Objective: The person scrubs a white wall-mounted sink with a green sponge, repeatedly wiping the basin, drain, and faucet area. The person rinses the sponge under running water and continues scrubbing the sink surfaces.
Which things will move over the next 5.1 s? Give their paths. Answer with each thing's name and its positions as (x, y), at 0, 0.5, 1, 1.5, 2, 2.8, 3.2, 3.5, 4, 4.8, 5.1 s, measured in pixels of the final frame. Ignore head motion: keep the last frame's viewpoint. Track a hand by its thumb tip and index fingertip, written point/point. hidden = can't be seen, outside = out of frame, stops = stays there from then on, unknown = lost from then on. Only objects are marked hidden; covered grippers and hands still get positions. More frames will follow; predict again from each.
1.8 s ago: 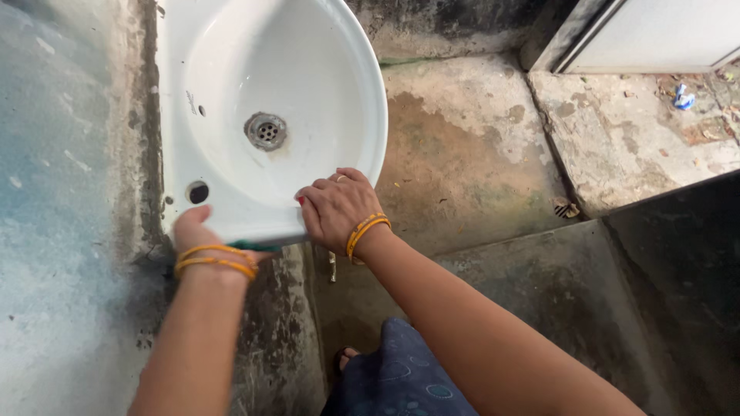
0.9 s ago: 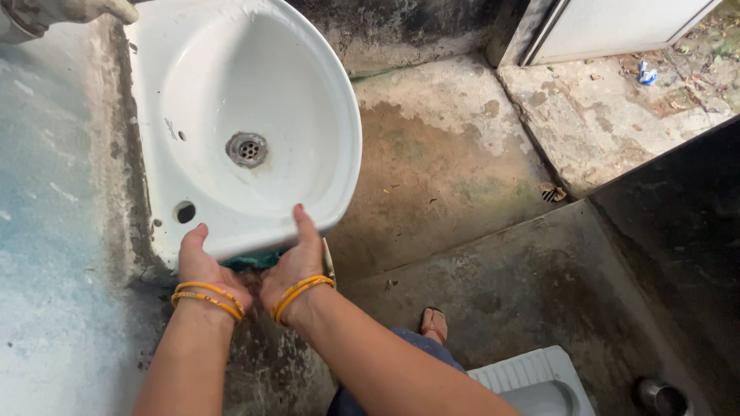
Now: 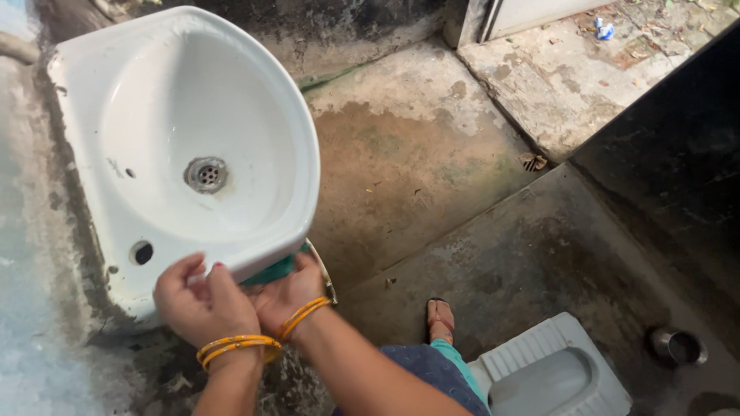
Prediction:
green scrub sponge: (273, 272) (287, 269) (302, 266) (299, 266) (317, 203) (310, 122) (292, 93) (281, 76) (290, 82) hidden hidden
left hand: (217, 265)/(196, 255) (278, 243)/(274, 225) (303, 223)/(286, 210) (313, 191)/(285, 200) (293, 131)/(275, 153) (291, 94)/(262, 122) (293, 93)/(261, 124) (279, 81)/(260, 117) (256, 45)/(250, 73) outside/(207, 23) outside/(203, 43)
right hand: (294, 249)/(253, 240) (262, 263)/(225, 268) (307, 249)/(269, 245) (326, 224)/(268, 245) (334, 164)/(279, 199) (322, 89)/(275, 147) (310, 75)/(268, 119) (288, 37)/(253, 87) (298, 48)/(278, 93) (219, 21)/(226, 51) (271, 60)/(274, 94)

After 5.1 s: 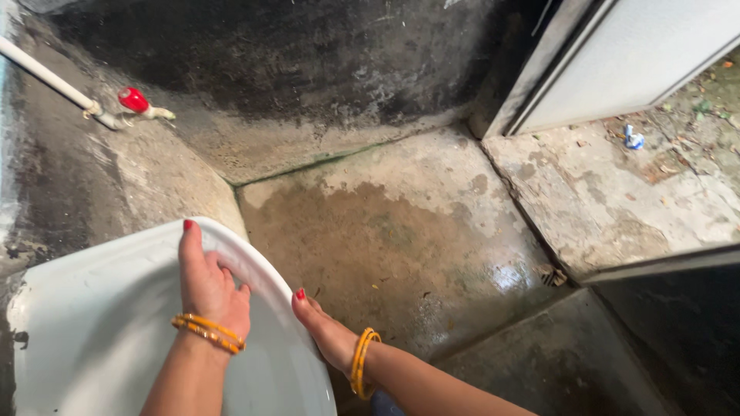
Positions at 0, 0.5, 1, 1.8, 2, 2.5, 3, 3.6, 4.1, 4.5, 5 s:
green scrub sponge: hidden (236, 260) (187, 210) (143, 216) (175, 220) (139, 237) (101, 255) (122, 248) (66, 282) (66, 251) (156, 216)
left hand: (183, 226)/(213, 237) (138, 217)/(202, 240) (135, 210)/(222, 226) (106, 239)/(211, 236) (43, 277)/(159, 271) (5, 295)/(106, 229) (23, 301)/(162, 274) (139, 360)/(119, 329) (118, 380)/(59, 332) (114, 376)/(61, 326) (123, 378)/(66, 325)
right hand: (293, 289)/(290, 286) (231, 276)/(259, 233) (195, 220)/(200, 207) (103, 216)/(158, 223) (143, 232)/(205, 223) (44, 254)/(93, 260) (132, 275)/(79, 232) (122, 299)/(105, 273) (71, 351)/(49, 303) (57, 316)/(54, 268) (142, 265)/(135, 213)

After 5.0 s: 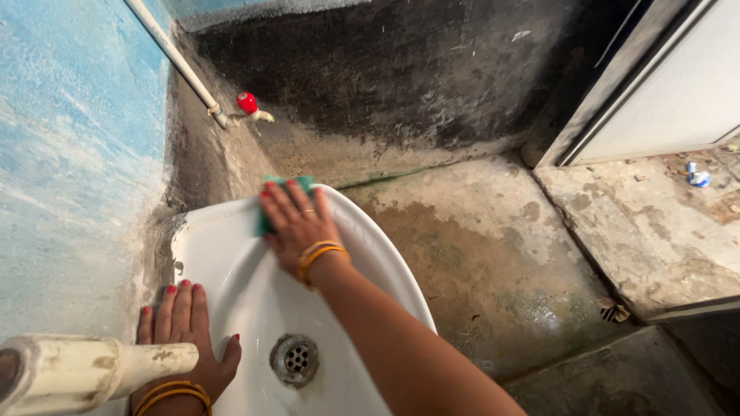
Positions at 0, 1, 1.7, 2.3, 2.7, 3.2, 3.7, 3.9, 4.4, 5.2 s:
green scrub sponge: (277, 196) (202, 229) (330, 213) (345, 226) (375, 256) (404, 285) (402, 288) (408, 299) (413, 332) (417, 353)
left hand: (233, 340)/(195, 285) (233, 311)/(194, 263) (264, 302)/(225, 252) (330, 270)/(307, 217) (370, 289)/(359, 231) (385, 317)/(396, 265) (379, 324)/(395, 275) (389, 331)/(398, 284) (394, 358)/(400, 310) (398, 382)/(394, 339)
right hand: (263, 237)/(262, 192) (210, 236)/(210, 214) (329, 213)/(346, 215) (350, 229)/(360, 234) (372, 266)/(382, 273) (399, 295)/(409, 286) (395, 314)/(407, 302) (400, 318)/(411, 310) (405, 339)/(418, 320) (414, 375)/(425, 343)

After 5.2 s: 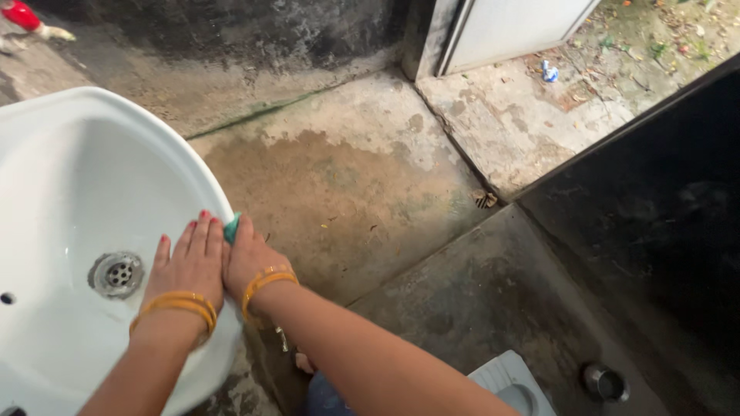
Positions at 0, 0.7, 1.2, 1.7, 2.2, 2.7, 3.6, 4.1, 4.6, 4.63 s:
green scrub sponge: (231, 229) (227, 249) (231, 292) (160, 390) (191, 275) (183, 260) (153, 304) (78, 282) outside outside
left hand: (217, 259)/(213, 223) (219, 321)/(207, 286) (211, 312)/(170, 288) (119, 327)/(101, 298) (118, 368)/(110, 336) (109, 370)/(137, 350) (49, 296)/(57, 278) outside outside outside
right hand: (221, 245)/(246, 222) (221, 289)/(205, 252) (226, 365)/(206, 332) (164, 386)/(182, 352) (179, 323)/(189, 286) (207, 297)/(205, 281) (191, 332)/(163, 305) (92, 325)/(63, 283) outside (4, 308)/outside

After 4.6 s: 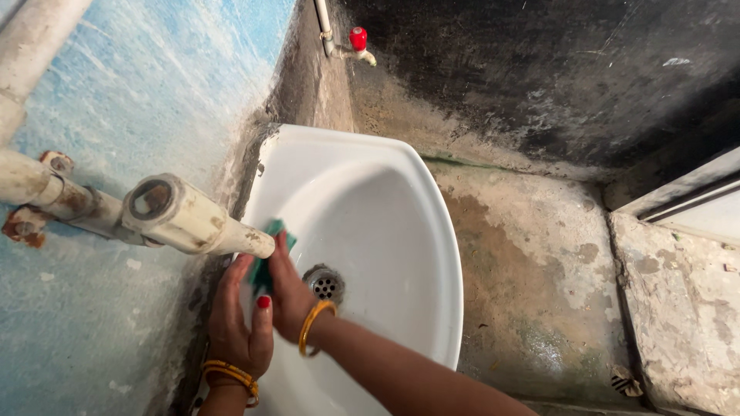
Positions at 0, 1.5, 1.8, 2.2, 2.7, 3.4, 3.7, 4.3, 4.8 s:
green scrub sponge: (268, 259) (283, 154) (298, 151) (337, 154) (401, 169) (274, 143) (306, 148) (412, 182) (438, 255)
left hand: (261, 295)/(242, 255) (295, 260)/(287, 206) (295, 256)/(286, 203) (303, 242)/(285, 184) (309, 227)/(314, 169) (307, 218)/(301, 164) (305, 218)/(310, 168) (297, 223)/(306, 176) (431, 246)/(436, 219)
right hand: (260, 299)/(265, 239) (296, 192)/(272, 154) (321, 198)/(296, 151) (332, 199)/(329, 153) (382, 210)/(384, 159) (278, 139)/(283, 136) (305, 134)/(317, 153) (413, 181)/(420, 193) (432, 262)/(435, 274)

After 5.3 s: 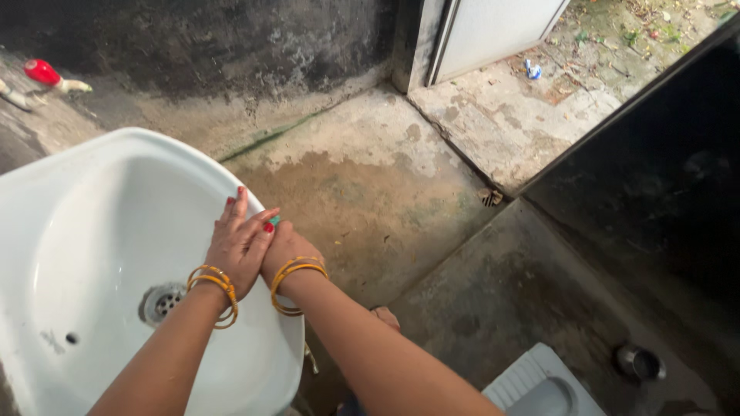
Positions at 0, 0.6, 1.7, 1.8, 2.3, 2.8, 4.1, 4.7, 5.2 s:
green scrub sponge: (274, 221) (296, 332) (283, 335) (282, 337) outside (233, 401) hidden outside hidden
left hand: (268, 230)/(276, 212) (294, 351)/(298, 334) (289, 357)/(260, 334) (291, 355)/(260, 338) outside outside/(188, 413) outside outside outside/(9, 395)
right hand: (261, 240)/(282, 239) (274, 341)/(297, 334) (286, 323)/(249, 319) (292, 334)/(245, 324) (228, 407)/(183, 384) (270, 388)/(224, 366) outside outside outside

